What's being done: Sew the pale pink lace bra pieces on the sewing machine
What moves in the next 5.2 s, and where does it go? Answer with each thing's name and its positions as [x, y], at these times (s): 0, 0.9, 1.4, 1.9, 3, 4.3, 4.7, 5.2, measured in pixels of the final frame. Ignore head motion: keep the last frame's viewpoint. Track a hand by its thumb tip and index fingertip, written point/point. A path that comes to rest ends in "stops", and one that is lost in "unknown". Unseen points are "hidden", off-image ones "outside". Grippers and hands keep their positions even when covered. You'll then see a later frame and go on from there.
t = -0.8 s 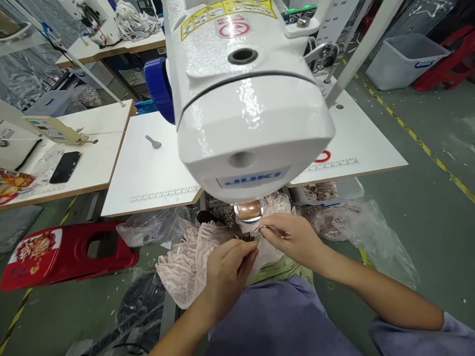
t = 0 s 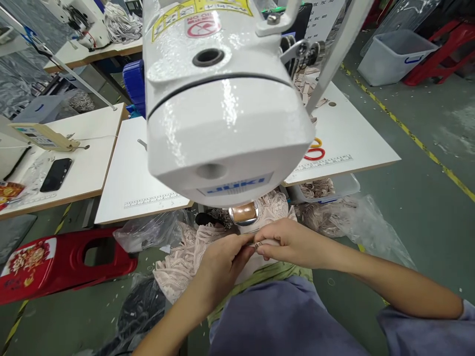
pale pink lace bra: [260, 247] [252, 234] [250, 231] [261, 233] [257, 233] [236, 256] [246, 258] [252, 255]
left hand: [251, 244]/[255, 245] [230, 227]/[243, 215] [227, 220]/[243, 217] [235, 221]/[243, 220] [228, 221]/[234, 220] [218, 237]/[217, 242] [235, 238]/[242, 242] [239, 234]/[246, 245]
right hand: [260, 248]/[261, 259] [254, 211]/[264, 219] [256, 217]/[249, 204] [252, 201]/[241, 198] [247, 198]/[241, 194] [231, 237]/[234, 233] [245, 241]/[239, 233] [245, 236]/[246, 236]

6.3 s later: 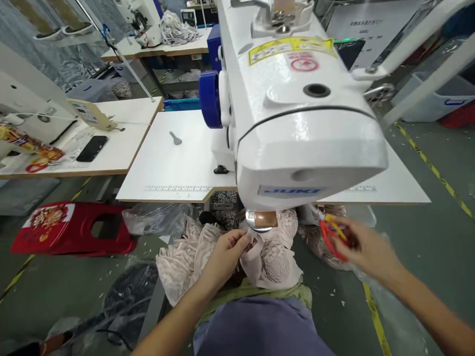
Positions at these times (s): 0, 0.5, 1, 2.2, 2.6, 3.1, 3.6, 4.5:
pale pink lace bra: [270, 257] [264, 261] [260, 258] [278, 260] [289, 257] [291, 244] [297, 252] [281, 234]
red and yellow scissors: [331, 231] [281, 263] [276, 265] hidden hidden hidden hidden [339, 174]
left hand: [255, 234]/[257, 240] [253, 243]/[256, 249] [253, 234]/[252, 248] [272, 257]/[265, 264] [271, 232]/[270, 251] [257, 225]/[260, 219] [254, 229]/[257, 217] [252, 221]/[253, 216]
right hand: [331, 235]/[323, 221] [287, 270]/[276, 256] [279, 275]/[271, 255] [283, 311]/[259, 253] [283, 218]/[287, 229] [267, 195]/[267, 196] [266, 191]/[264, 195] [271, 193]/[269, 195]

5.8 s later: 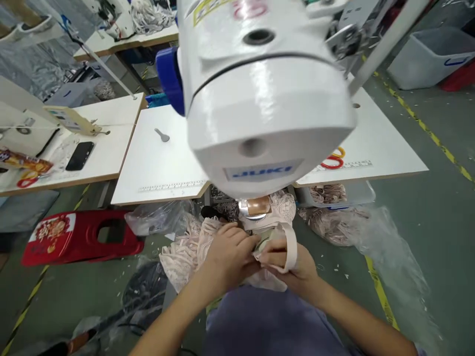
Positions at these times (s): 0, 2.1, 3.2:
left hand: [258, 253]/[258, 242] [270, 235]/[259, 249] [264, 239]/[251, 257]

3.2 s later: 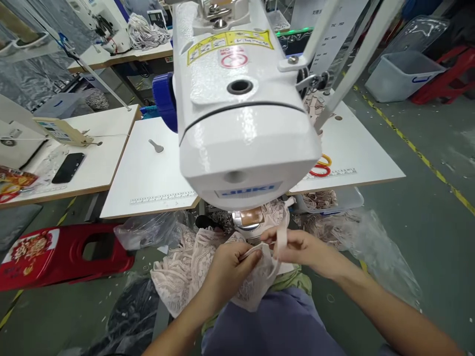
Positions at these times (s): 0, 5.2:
pale pink lace bra: [256, 272] [257, 242]
left hand: [259, 250]/[246, 269] [235, 226]/[230, 213]
right hand: [276, 253]/[275, 254] [259, 183]/[259, 183]

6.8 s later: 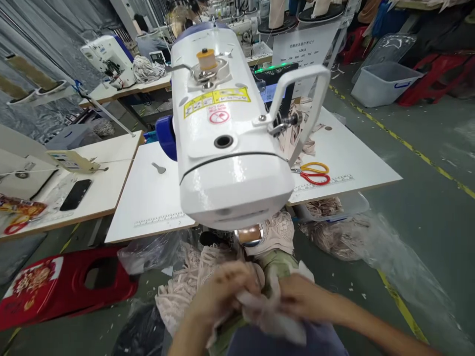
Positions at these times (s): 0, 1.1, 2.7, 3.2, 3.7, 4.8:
pale pink lace bra: [266, 302] [240, 281] [236, 267] [248, 258] [232, 268] [250, 259]
pale pink bra strap: [275, 292] hidden hidden [274, 253] [294, 246] hidden
left hand: [240, 274]/[242, 290] [179, 247]/[178, 249] unknown
right hand: [270, 302]/[281, 310] [269, 267]/[271, 270] [240, 275]/[243, 275] [264, 275]/[266, 263] [309, 234]/[321, 232] [264, 272]/[265, 278]

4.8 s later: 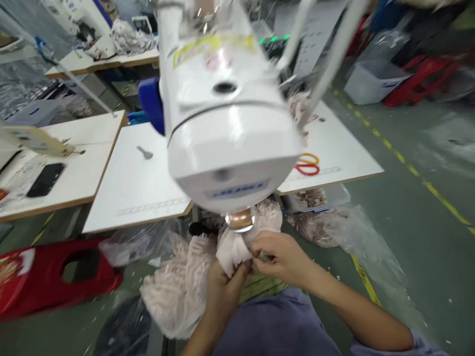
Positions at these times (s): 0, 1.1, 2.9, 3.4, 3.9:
pale pink lace bra: [239, 247] [240, 247] [217, 233] [222, 238] [226, 238]
left hand: [248, 261]/[248, 265] [244, 253]/[246, 261] [242, 272]/[235, 231] [231, 250]/[239, 230] [236, 246]/[243, 225]
right hand: [253, 259]/[253, 265] [261, 254]/[261, 249] [250, 223]/[261, 220] [248, 222]/[259, 223] [247, 216]/[242, 217]

